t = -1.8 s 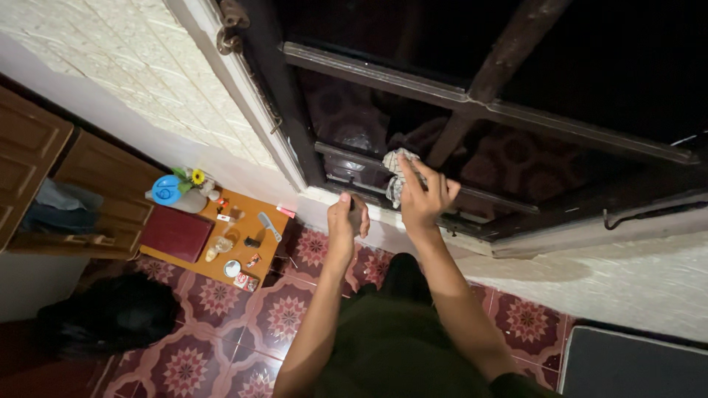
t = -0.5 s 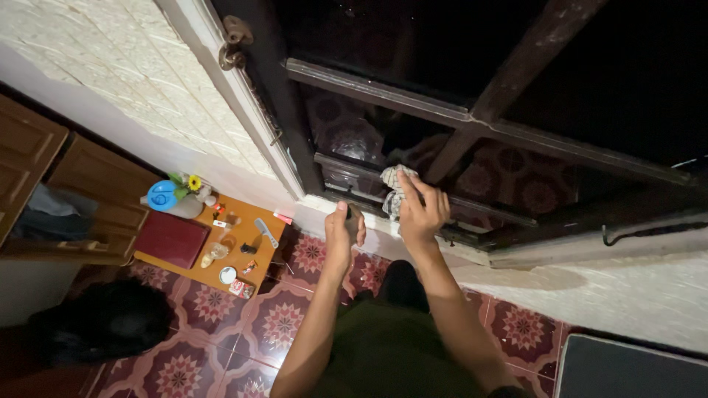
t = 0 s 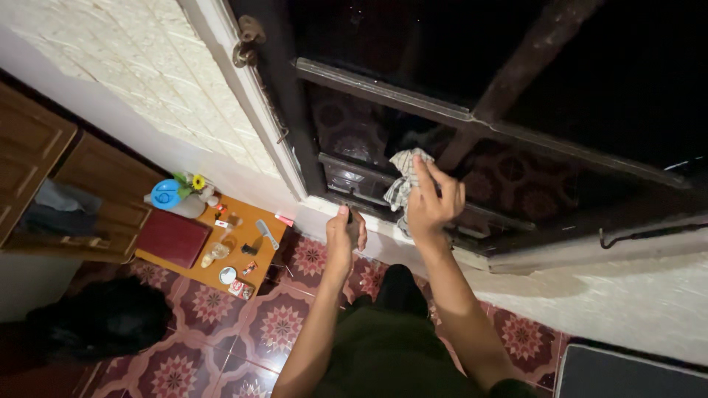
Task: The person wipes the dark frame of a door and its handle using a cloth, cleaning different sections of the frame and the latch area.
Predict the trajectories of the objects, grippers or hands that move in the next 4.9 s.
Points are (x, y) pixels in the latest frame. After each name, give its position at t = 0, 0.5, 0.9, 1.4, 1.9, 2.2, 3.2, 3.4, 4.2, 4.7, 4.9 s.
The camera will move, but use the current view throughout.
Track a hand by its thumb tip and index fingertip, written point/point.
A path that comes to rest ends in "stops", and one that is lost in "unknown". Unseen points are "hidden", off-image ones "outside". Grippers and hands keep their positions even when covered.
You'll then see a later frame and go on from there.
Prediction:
white checkered cloth: (406, 175) (407, 182) (409, 168) (409, 183) (418, 163) (423, 154) (403, 192) (403, 191) (426, 155) (419, 162) (410, 174)
left hand: (340, 206)/(359, 226) (343, 207)/(362, 233) (341, 209)/(362, 230) (350, 213)/(369, 236) (343, 217)/(364, 241) (334, 222)/(357, 243) (342, 216)/(363, 240) (343, 214)/(364, 238) (341, 208)/(363, 231) (349, 193)/(368, 218) (350, 192)/(369, 218)
right hand: (426, 174)/(417, 159) (427, 180)/(414, 166) (423, 165)/(415, 153) (420, 179)/(412, 167) (436, 159)/(432, 142) (442, 146)/(436, 129) (415, 185)/(408, 177) (414, 186)/(407, 178) (443, 144)/(436, 132) (435, 158)/(424, 146) (425, 174)/(416, 163)

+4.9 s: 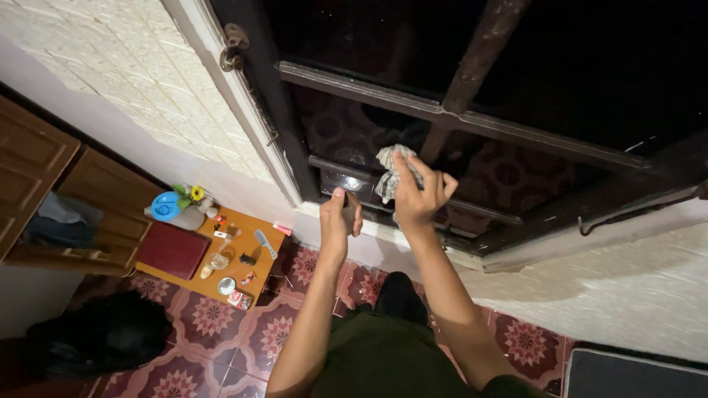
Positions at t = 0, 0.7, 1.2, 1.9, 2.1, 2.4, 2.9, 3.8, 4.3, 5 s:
white checkered cloth: (392, 168) (383, 183) (383, 179) (381, 186) (380, 187) (380, 187) (382, 183) (396, 145) (395, 144) (396, 151)
left hand: (335, 187)/(355, 212) (355, 195)/(366, 221) (376, 194)/(383, 224) (333, 196)/(350, 218) (322, 196)/(343, 218) (314, 195)/(337, 217) (347, 202)/(364, 225) (342, 209)/(364, 229) (341, 199)/(363, 221) (342, 192)/(364, 213)
right hand: (406, 168)/(396, 156) (395, 187)/(387, 173) (387, 186)/(387, 172) (393, 191)/(385, 174) (391, 193)/(384, 175) (391, 193)/(384, 175) (393, 184)/(386, 172) (415, 138)/(405, 119) (408, 142)/(399, 127) (410, 147)/(412, 132)

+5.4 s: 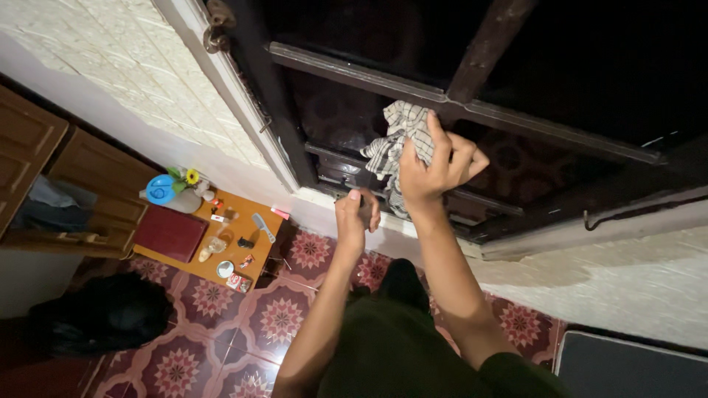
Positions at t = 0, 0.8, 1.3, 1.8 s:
white checkered cloth: (397, 142) (396, 156) (402, 141) (406, 142)
left hand: (351, 189)/(372, 209) (336, 203)/(362, 223) (343, 198)/(367, 217) (339, 194)/(366, 215)
right hand: (417, 134)/(430, 117) (412, 144)/(421, 130) (421, 123)/(433, 113) (420, 124)/(431, 117)

